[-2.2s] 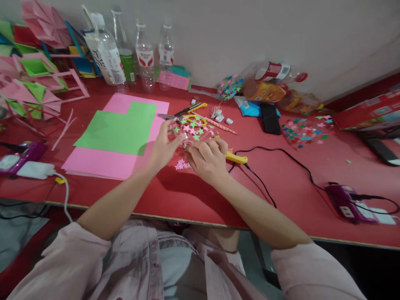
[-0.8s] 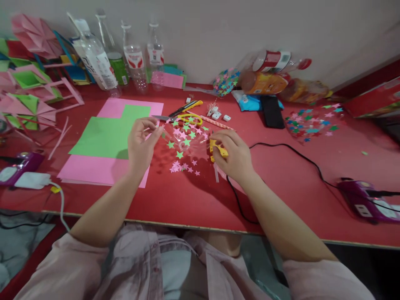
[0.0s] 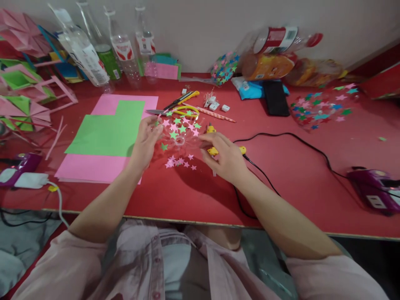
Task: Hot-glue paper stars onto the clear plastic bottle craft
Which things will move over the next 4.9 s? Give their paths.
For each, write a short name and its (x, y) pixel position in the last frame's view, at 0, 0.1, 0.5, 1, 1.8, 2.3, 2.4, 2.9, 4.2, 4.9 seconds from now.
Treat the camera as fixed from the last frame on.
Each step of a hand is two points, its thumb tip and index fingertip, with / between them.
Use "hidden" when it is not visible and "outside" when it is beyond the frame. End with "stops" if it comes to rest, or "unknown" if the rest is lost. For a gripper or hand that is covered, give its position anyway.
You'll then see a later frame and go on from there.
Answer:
yellow hot glue gun: (215, 148) (215, 148) (215, 148) (215, 148) (215, 148) (215, 148) (215, 148) (215, 144) (213, 166) (213, 165)
pink paper star: hidden hidden hidden hidden (187, 161) (190, 158) (191, 158) (173, 142) stops
left hand: (162, 124)/(157, 119) (163, 125)/(157, 119) (161, 124)/(155, 119) (143, 116)/(137, 111) (184, 158)/(177, 167) (186, 158)/(187, 166) (187, 159)/(187, 166) (168, 144)/(170, 150) stops
right hand: (205, 148)/(197, 139) (207, 148)/(199, 139) (175, 169)/(176, 166) (175, 167)/(179, 171) (192, 159)/(192, 163) (194, 158)/(192, 160) (195, 158)/(194, 164) (228, 148)/(224, 139) (198, 172)/(211, 175) (197, 170)/(212, 174)

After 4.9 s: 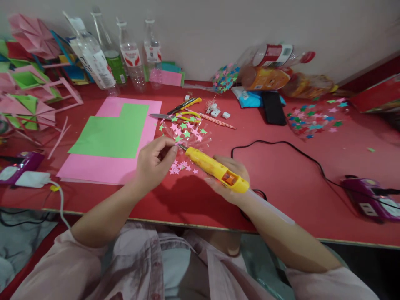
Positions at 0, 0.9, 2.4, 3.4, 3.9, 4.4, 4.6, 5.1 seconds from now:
yellow hot glue gun: (216, 169) (216, 170) (234, 152) stops
pink paper star: (177, 145) (177, 146) (186, 160) (185, 154) stops
left hand: (175, 147)/(176, 152) (174, 149)/(178, 151) (184, 159)/(181, 164) (175, 160)/(182, 154) (178, 159)/(183, 156) (179, 156)/(181, 158) stops
right hand: (201, 173)/(214, 178) (201, 174)/(217, 179) (193, 163)/(190, 162) (189, 154)/(188, 158) (189, 154)/(187, 157) (187, 152)/(188, 155) stops

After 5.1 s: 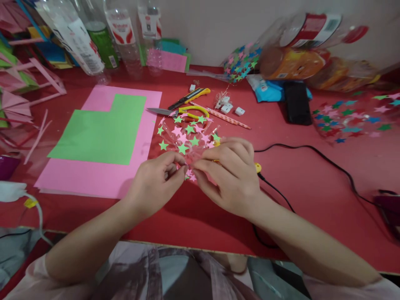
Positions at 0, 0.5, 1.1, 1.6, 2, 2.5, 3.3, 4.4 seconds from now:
pink paper star: (188, 166) (187, 164) (187, 162) (184, 162) (180, 160) hidden hidden hidden
left hand: (183, 167)/(182, 169) (183, 165)/(183, 167) (184, 163)/(181, 168) (182, 164)/(180, 168) (173, 160)/(177, 162) (155, 145)/(161, 149) (159, 145)/(164, 150) (166, 137)/(160, 126)
right hand: (196, 168)/(193, 168) (199, 171)/(196, 172) (200, 173)/(195, 174) (206, 168)/(200, 169) (221, 159)/(216, 161) (183, 173)/(179, 167) (179, 164)/(179, 164) (196, 184)/(204, 186)

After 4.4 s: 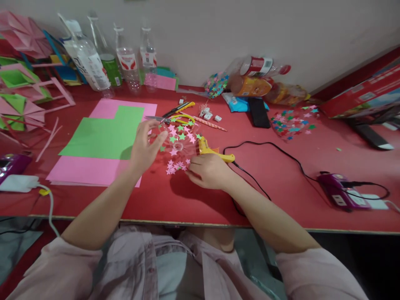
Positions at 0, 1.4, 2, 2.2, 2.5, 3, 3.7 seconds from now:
yellow hot glue gun: (208, 150) (208, 150) (208, 150) (208, 150) (208, 151) (213, 142) (213, 163)
pink paper star: hidden hidden (196, 168) (197, 171) (187, 163) (174, 150) (177, 143)
left hand: (165, 132)/(160, 124) (181, 155)/(176, 166) (194, 167)/(193, 177) (195, 171)/(192, 180) (187, 163)/(186, 169) (169, 144)/(169, 149) (173, 145)/(174, 150)
right hand: (188, 169)/(195, 172) (191, 164)/(193, 169) (200, 169)/(197, 167) (198, 169)/(199, 175) (211, 158)/(206, 157) (220, 150)/(218, 147) (203, 173)/(206, 172)

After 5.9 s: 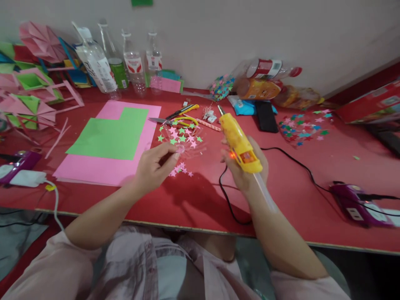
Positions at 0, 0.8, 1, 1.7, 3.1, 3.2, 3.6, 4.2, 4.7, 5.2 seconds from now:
yellow hot glue gun: (239, 143) (212, 146) stops
pink paper star: (180, 150) (188, 165) (190, 169) (193, 161) (191, 162) (191, 162) (191, 159) (192, 153) (192, 152) (187, 154)
left hand: (176, 154)/(178, 158) (186, 167)/(182, 172) (187, 170)/(183, 174) (189, 174)/(193, 157) (187, 163)/(189, 165) (188, 165)/(189, 166) (186, 160)/(186, 165) (189, 157)/(186, 162) (185, 155)/(184, 162) (183, 152)/(184, 160)
right hand: (222, 151)/(225, 148) (202, 166)/(197, 166) (195, 169)/(192, 171) (204, 160)/(202, 164) (195, 160)/(196, 162) (195, 160)/(195, 162) (195, 159)/(193, 161) (197, 158)/(194, 159) stops

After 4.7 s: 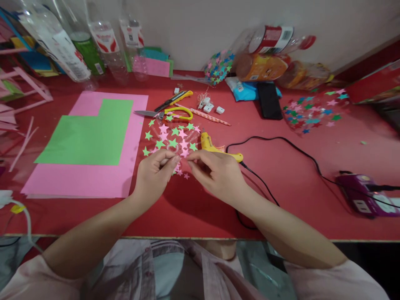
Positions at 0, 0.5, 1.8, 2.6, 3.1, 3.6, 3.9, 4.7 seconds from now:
clear plastic bottle craft with stars: (172, 141) (170, 139) (172, 143) (175, 140) (171, 143) (171, 143) (170, 142) (160, 136)
left hand: (177, 157)/(176, 166) (174, 155)/(175, 164) (158, 143)/(160, 128) (167, 147)/(166, 127) (165, 146)/(164, 125) (152, 135)/(146, 114) (154, 130)/(148, 120) (143, 122)/(143, 120)
right hand: (192, 161)/(188, 162) (189, 162)/(186, 161) (189, 168)/(185, 168) (180, 162)/(172, 161) (179, 166)/(172, 160) (203, 139)/(196, 133) (190, 142)/(185, 138) (175, 151)/(170, 134)

